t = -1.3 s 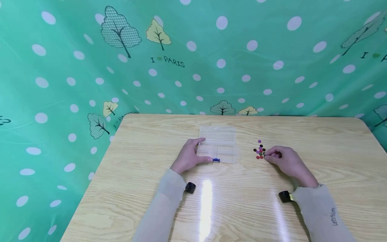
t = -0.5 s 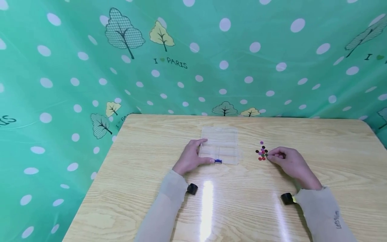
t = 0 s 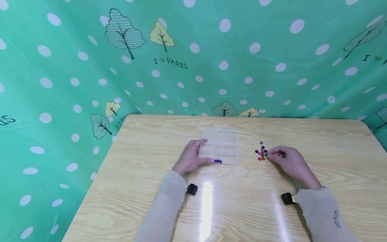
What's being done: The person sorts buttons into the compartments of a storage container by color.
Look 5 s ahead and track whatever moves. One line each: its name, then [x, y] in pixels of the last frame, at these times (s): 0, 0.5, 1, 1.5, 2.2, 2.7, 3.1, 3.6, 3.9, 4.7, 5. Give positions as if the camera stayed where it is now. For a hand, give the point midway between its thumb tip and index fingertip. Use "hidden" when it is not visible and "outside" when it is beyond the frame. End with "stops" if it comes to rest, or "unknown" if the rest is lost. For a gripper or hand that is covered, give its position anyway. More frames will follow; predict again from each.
green button: [267, 156] [264, 150] [257, 147] [247, 145] [231, 143] [223, 143] [216, 143] [212, 143] [211, 144] [209, 145] [211, 149]
right hand: [268, 155] [264, 152] [257, 148] [248, 146] [230, 145] [222, 144] [215, 144] [211, 144] [209, 145] stops

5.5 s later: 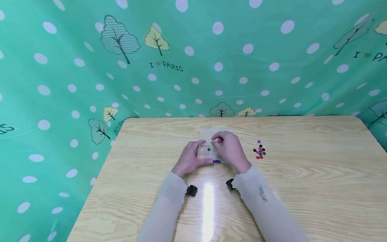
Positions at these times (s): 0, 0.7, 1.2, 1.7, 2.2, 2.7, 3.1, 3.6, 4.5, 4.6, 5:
right hand: [210, 142] [228, 140] [236, 142] [247, 143] [256, 144] [260, 146] [261, 149] [264, 152] stops

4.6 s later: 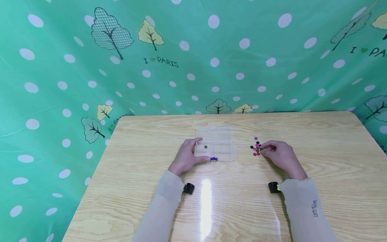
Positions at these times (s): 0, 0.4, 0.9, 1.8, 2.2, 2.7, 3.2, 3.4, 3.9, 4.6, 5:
green button: [261, 151] [261, 150] [261, 150] [261, 149] [261, 149] [260, 148] [257, 146] [254, 145] [246, 144] [235, 143] [228, 144]
right hand: [260, 150] [261, 151] [261, 151] [261, 152] [261, 151] [261, 150] [258, 147] [256, 147] [247, 146] [236, 145] [229, 145]

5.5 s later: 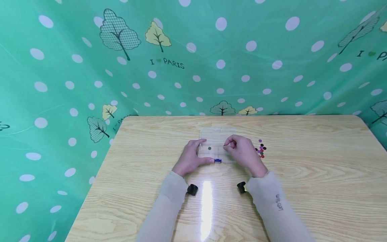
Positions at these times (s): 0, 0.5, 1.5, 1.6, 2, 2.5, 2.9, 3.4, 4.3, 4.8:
green button: [224, 147] [218, 147] [214, 149] stops
right hand: [223, 148] [218, 148] [212, 149] [213, 148] [212, 148] [213, 147] [214, 146] [218, 146] [228, 146] [233, 146]

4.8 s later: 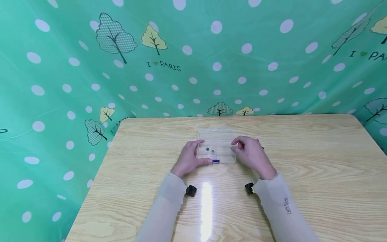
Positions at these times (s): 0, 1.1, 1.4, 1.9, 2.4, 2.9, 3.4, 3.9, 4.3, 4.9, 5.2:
right hand: [231, 147] [246, 146] [252, 146] [259, 149] [259, 151] stops

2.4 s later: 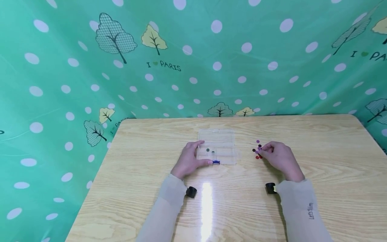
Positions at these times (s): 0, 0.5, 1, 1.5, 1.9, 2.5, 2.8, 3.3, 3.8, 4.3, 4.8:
green button: [259, 154] [259, 154] [259, 154] [259, 154] [259, 154] [260, 153] [260, 152] [259, 151] [255, 150] [251, 148] [246, 147]
right hand: [260, 152] [259, 155] [260, 156] [260, 156] [261, 156] [261, 154] [261, 153] [260, 152] [257, 151] [253, 149] [247, 148]

